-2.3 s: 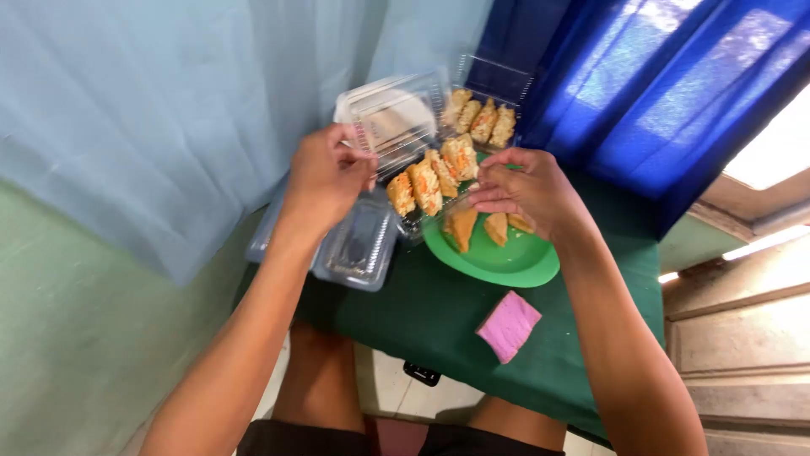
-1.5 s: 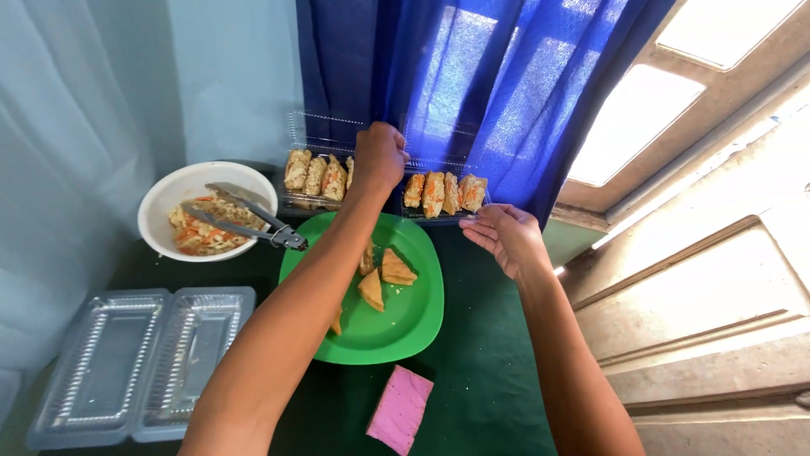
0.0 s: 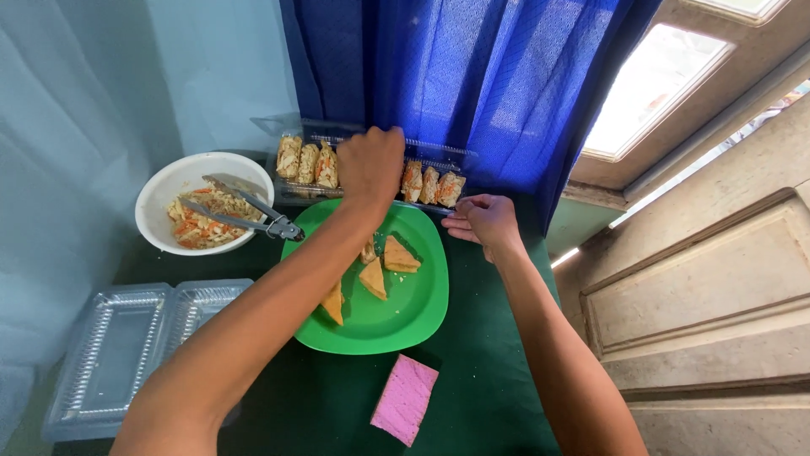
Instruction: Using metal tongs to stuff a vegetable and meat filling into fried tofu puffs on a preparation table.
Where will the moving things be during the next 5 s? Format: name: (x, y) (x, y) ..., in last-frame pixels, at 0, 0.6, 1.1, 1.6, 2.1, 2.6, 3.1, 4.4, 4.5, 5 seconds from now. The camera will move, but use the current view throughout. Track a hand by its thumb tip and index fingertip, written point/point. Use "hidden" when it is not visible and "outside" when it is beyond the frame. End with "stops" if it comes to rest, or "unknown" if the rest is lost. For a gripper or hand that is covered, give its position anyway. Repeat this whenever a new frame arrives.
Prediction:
clear plastic box of stuffed tofu: (429, 185) (422, 183) (424, 184) (405, 194) stops
left hand: (381, 153)/(389, 159) (374, 131)/(377, 137) (392, 138)/(380, 128) (330, 199)/(340, 185) (187, 235)/(202, 238) (182, 333)/(171, 288) (126, 318)/(148, 276) (158, 354)/(152, 313) (160, 356)/(152, 314) (140, 295)/(147, 297)
right hand: (461, 204)/(459, 203) (460, 203)/(460, 199) (465, 202)/(473, 195) (417, 182)/(408, 171) (252, 205)/(238, 195) (228, 312)/(209, 296) (189, 356)/(178, 364) (170, 302)/(179, 308) (174, 304)/(182, 311) (171, 290)/(181, 291)

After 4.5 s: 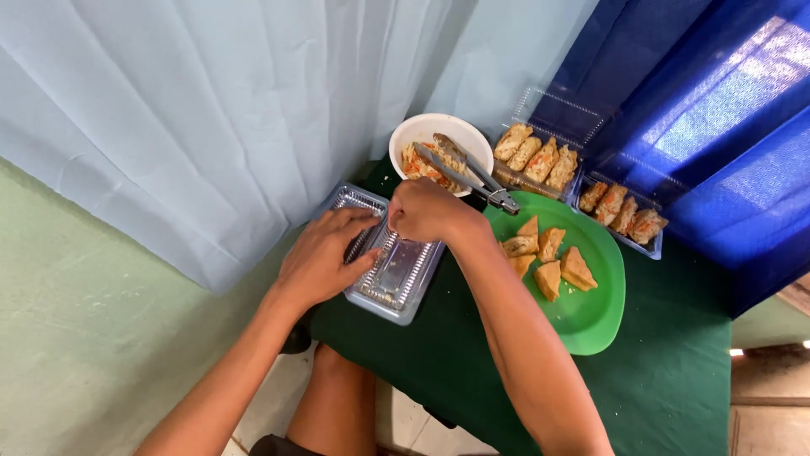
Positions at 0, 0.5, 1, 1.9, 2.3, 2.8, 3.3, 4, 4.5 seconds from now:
metal tongs: (467, 175) (467, 175) (467, 175) (467, 175) (466, 167) (487, 122) (475, 137) (494, 141) (466, 122)
left hand: (377, 257)/(379, 223) (388, 205)/(386, 208) (364, 217)/(381, 178) (393, 221)/(421, 224) (393, 149)/(393, 172) (403, 159)/(402, 171) (397, 166)/(373, 169) (394, 150)/(394, 147) (398, 149)/(394, 144)
right hand: (396, 222)/(393, 230) (408, 211)/(412, 215) (431, 235)/(389, 212) (469, 182)/(441, 138) (476, 197)/(502, 160) (483, 110)/(499, 104) (471, 132)/(489, 128) (493, 128)/(507, 125) (466, 118)/(478, 110)

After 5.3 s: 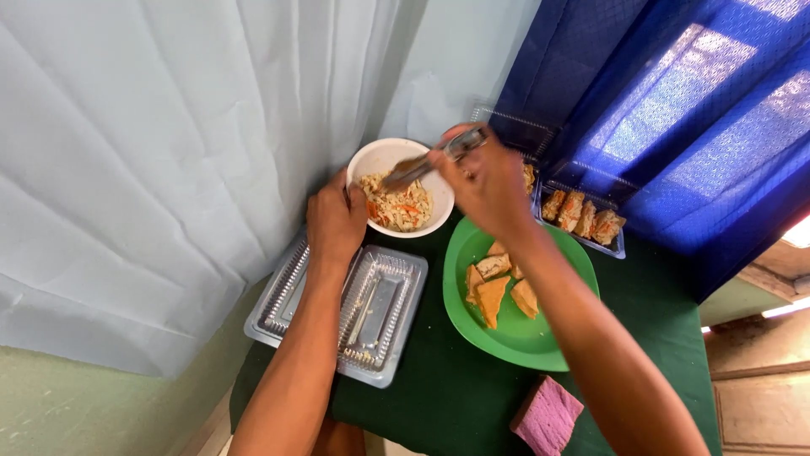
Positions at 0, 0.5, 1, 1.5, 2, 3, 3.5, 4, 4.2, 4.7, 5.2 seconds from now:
metal tongs: (433, 160) (438, 194) (439, 173) (458, 177) (430, 168) (435, 207) stops
fried tofu triangle: (491, 298) (491, 298) (491, 298) (491, 298) (491, 298) (491, 298) (495, 300) (470, 286) (473, 285) (390, 204) (366, 161)
left hand: (354, 182)/(351, 170) (354, 185)/(351, 173) (354, 186)/(350, 175) (353, 186)/(353, 176) (353, 186)/(353, 178) (421, 244)/(421, 253) (496, 311)/(493, 271) (464, 297)/(467, 261) (468, 295)/(467, 261) (385, 208)/(390, 184) (364, 165)/(352, 145)
right hand: (426, 157)/(442, 142) (444, 184)/(450, 176) (442, 168)/(451, 157) (454, 167)/(463, 156) (426, 163)/(437, 158) (534, 290)/(511, 273) (495, 295)/(499, 285) (519, 267)/(512, 258) (517, 274)/(518, 265) (471, 113)/(472, 135) (447, 198)/(447, 181)

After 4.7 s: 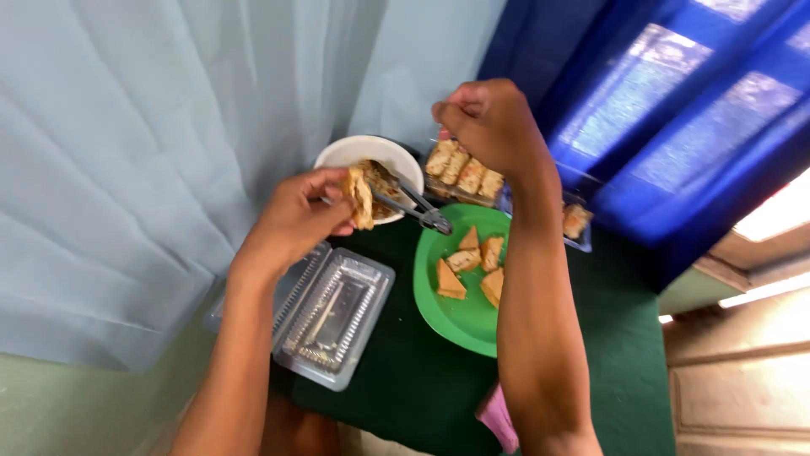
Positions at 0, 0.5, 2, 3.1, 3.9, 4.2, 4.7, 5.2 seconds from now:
metal tongs: (410, 200) (410, 200) (416, 142) (427, 144) (402, 149) (427, 140) (410, 138) (425, 136)
fried tofu triangle: (359, 198) (338, 154) (328, 160) (351, 144) (337, 156) (338, 155) (343, 153) (338, 148)
left hand: (354, 201)/(360, 177) (336, 158)/(324, 137) (327, 161)/(320, 146) (354, 152)/(350, 120) (337, 158)/(339, 131) (343, 158)/(342, 130) (339, 157)/(337, 132) (340, 153)/(329, 133)
right hand: (438, 108)/(439, 130) (415, 192)/(417, 175) (411, 145)/(418, 140) (419, 147)/(429, 138) (396, 155)/(405, 141) (419, 147)/(425, 128) (402, 138)/(415, 123) (416, 142)/(425, 126)

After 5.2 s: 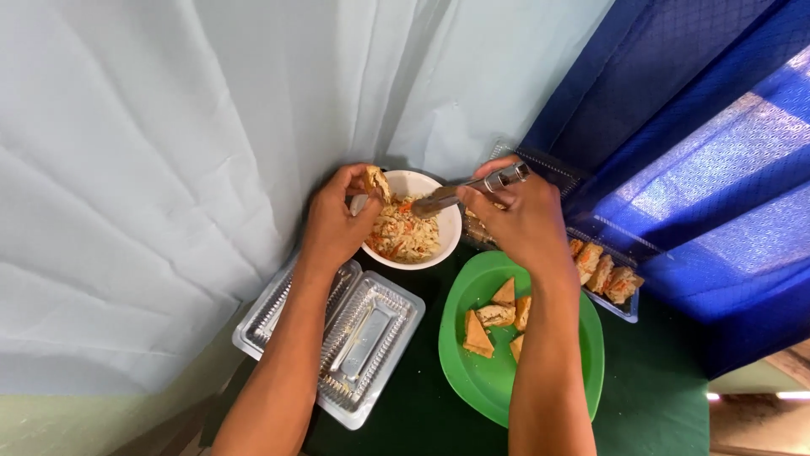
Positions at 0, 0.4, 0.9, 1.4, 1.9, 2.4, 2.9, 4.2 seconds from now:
metal tongs: (470, 190) (487, 185) (454, 196) (468, 191) (489, 188) (491, 179) (488, 176) (430, 197)
left hand: (378, 194)/(369, 171) (380, 193)/(372, 169) (377, 193)/(369, 170) (374, 194)/(368, 172) (379, 194)/(372, 171) (378, 198)/(375, 169) (379, 204)/(378, 168) (376, 206)/(386, 183)
right hand: (459, 197)/(471, 179) (479, 189)/(493, 178) (449, 195)/(456, 185) (459, 194)/(471, 180) (488, 189)/(497, 178) (487, 184)/(494, 168) (489, 173)/(502, 161) (428, 206)/(438, 190)

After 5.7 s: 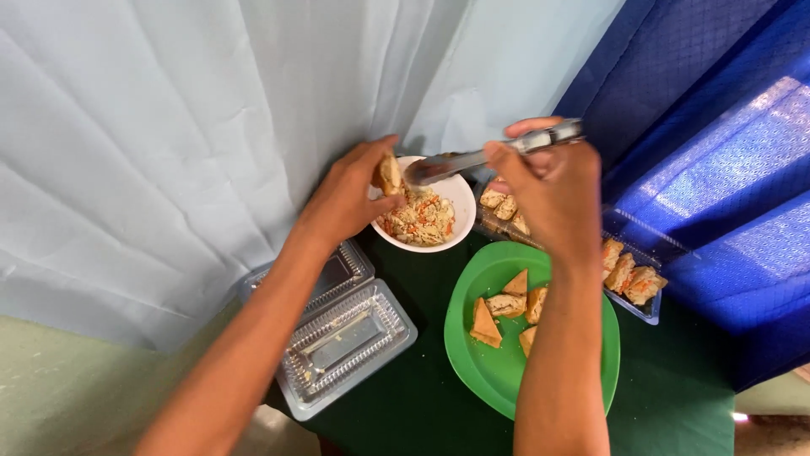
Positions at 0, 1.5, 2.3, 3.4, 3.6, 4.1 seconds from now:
metal tongs: (494, 153) (455, 177) (447, 170) (459, 172) (496, 161) (496, 164)
fried tofu triangle: (389, 175) (390, 156) (388, 158) (389, 165) stops
empty clear plastic clamshell box: (327, 319) (342, 306) stops
left hand: (401, 204)/(397, 136) (414, 171)/(385, 133) (411, 174)/(383, 134) (411, 186)/(381, 130) stops
right hand: (489, 153)/(505, 142) (445, 176)/(460, 171) (438, 171)/(452, 167) (455, 176)/(464, 175) (487, 161)/(494, 154) (492, 162)/(504, 151)

